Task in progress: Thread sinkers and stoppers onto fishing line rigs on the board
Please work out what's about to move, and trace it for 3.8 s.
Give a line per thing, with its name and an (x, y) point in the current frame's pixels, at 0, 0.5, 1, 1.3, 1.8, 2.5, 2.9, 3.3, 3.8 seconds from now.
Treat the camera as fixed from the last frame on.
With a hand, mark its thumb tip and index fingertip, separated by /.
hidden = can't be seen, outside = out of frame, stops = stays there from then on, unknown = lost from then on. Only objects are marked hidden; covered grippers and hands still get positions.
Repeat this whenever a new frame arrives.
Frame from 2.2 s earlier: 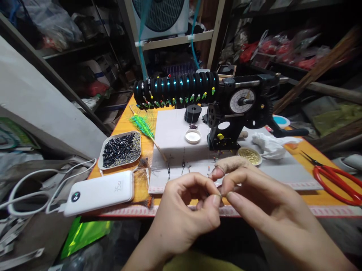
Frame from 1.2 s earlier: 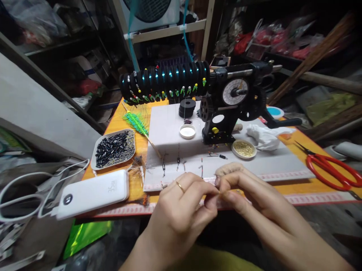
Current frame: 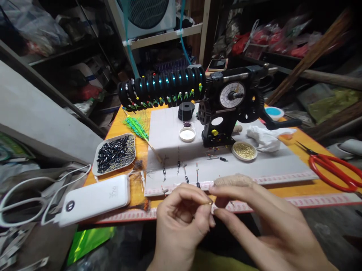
fishing line rig with black sinker: (198, 184) (194, 182) (213, 175) (198, 167) (203, 166) (202, 169) (203, 169) (202, 169) (216, 184)
left hand: (209, 204)/(209, 206) (205, 201)/(203, 207) (193, 200)/(205, 191) (195, 186)/(202, 187) (189, 187)/(192, 189) (187, 186)/(191, 190) (188, 187)/(190, 190) (187, 186)/(189, 188) (211, 225)/(220, 222)
right hand: (224, 206)/(215, 200) (220, 203)/(213, 206) (219, 194)/(216, 196) (215, 188)/(213, 188) (210, 188)/(209, 185) (221, 188)/(220, 186) (221, 187)/(220, 185) (212, 190)/(216, 187) (231, 208)/(234, 217)

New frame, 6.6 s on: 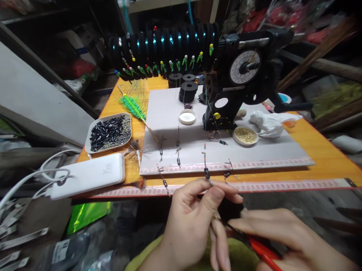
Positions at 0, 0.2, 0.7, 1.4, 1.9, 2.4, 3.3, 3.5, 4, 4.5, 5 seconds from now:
fishing line rig with black sinker: (207, 173) (206, 173) (201, 170) (215, 178) (214, 176) (206, 169) (206, 221) (210, 224) (205, 169) (199, 208) (199, 222)
left hand: (216, 185)/(235, 195) (216, 184)/(237, 195) (208, 179)/(231, 193) (223, 204)/(225, 194) (230, 209)/(226, 225) (221, 178)/(214, 168) (203, 202)/(224, 231) (208, 198)/(228, 215) (207, 151)/(222, 171) (203, 174)/(220, 199) (192, 192)/(221, 226)

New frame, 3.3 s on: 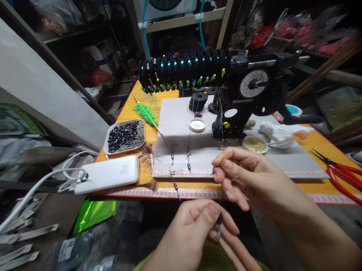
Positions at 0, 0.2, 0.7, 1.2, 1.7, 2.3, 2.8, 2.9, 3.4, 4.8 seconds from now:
fishing line rig with black sinker: (219, 221) (223, 224) (219, 173) (213, 208) (214, 221) (214, 223) (209, 217) (211, 212) (210, 210) (218, 223)
left hand: (216, 204)/(236, 234) (220, 201)/(240, 218) (221, 157)/(234, 176) (217, 177)/(233, 202) (205, 195)/(234, 227) (205, 202)/(230, 234) (200, 204)/(227, 218) (199, 210)/(223, 217) (201, 213)/(205, 215) (213, 230)/(209, 226)
right hand: (219, 163)/(215, 166) (218, 163)/(212, 167) (231, 125)/(209, 138) (218, 124)/(240, 145) (219, 126)/(240, 149) (220, 127)/(239, 149) (212, 171)/(203, 179) (212, 197)/(211, 203) (215, 186)/(211, 195) (216, 196)/(210, 205)

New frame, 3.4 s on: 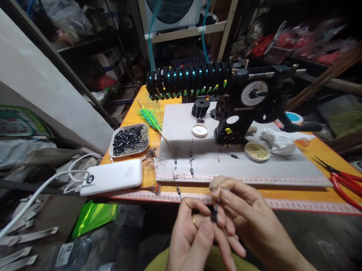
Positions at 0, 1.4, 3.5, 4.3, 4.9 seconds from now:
fishing line rig with black sinker: (214, 215) (222, 227) (220, 181) (224, 185) (209, 186)
left hand: (205, 217)/(209, 219) (217, 234)/(212, 230) (217, 171)/(232, 183) (222, 172)/(224, 191) (208, 184)/(209, 178)
right hand: (218, 191)/(214, 199) (220, 200)/(213, 209) (244, 119)/(249, 149) (236, 123)/(245, 152) (215, 152)/(208, 155)

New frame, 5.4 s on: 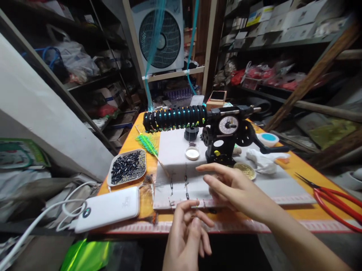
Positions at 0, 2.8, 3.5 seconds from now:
fishing line rig with black sinker: (201, 214) (228, 226) (223, 224)
left hand: (199, 215)/(198, 206) (208, 221)/(217, 225) (232, 231)/(237, 211)
right hand: (201, 177)/(198, 178) (239, 242)/(233, 244) (230, 235)/(220, 237)

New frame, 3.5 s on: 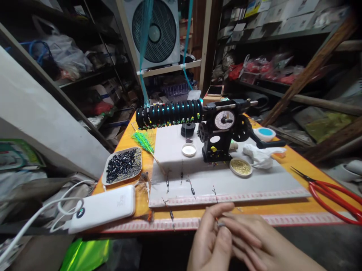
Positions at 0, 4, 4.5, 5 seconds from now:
fishing line rig with black sinker: (218, 220) (199, 212) stops
left hand: (227, 227)/(232, 207) (133, 173)/(134, 178) (127, 168)/(128, 169) (186, 236)/(178, 226)

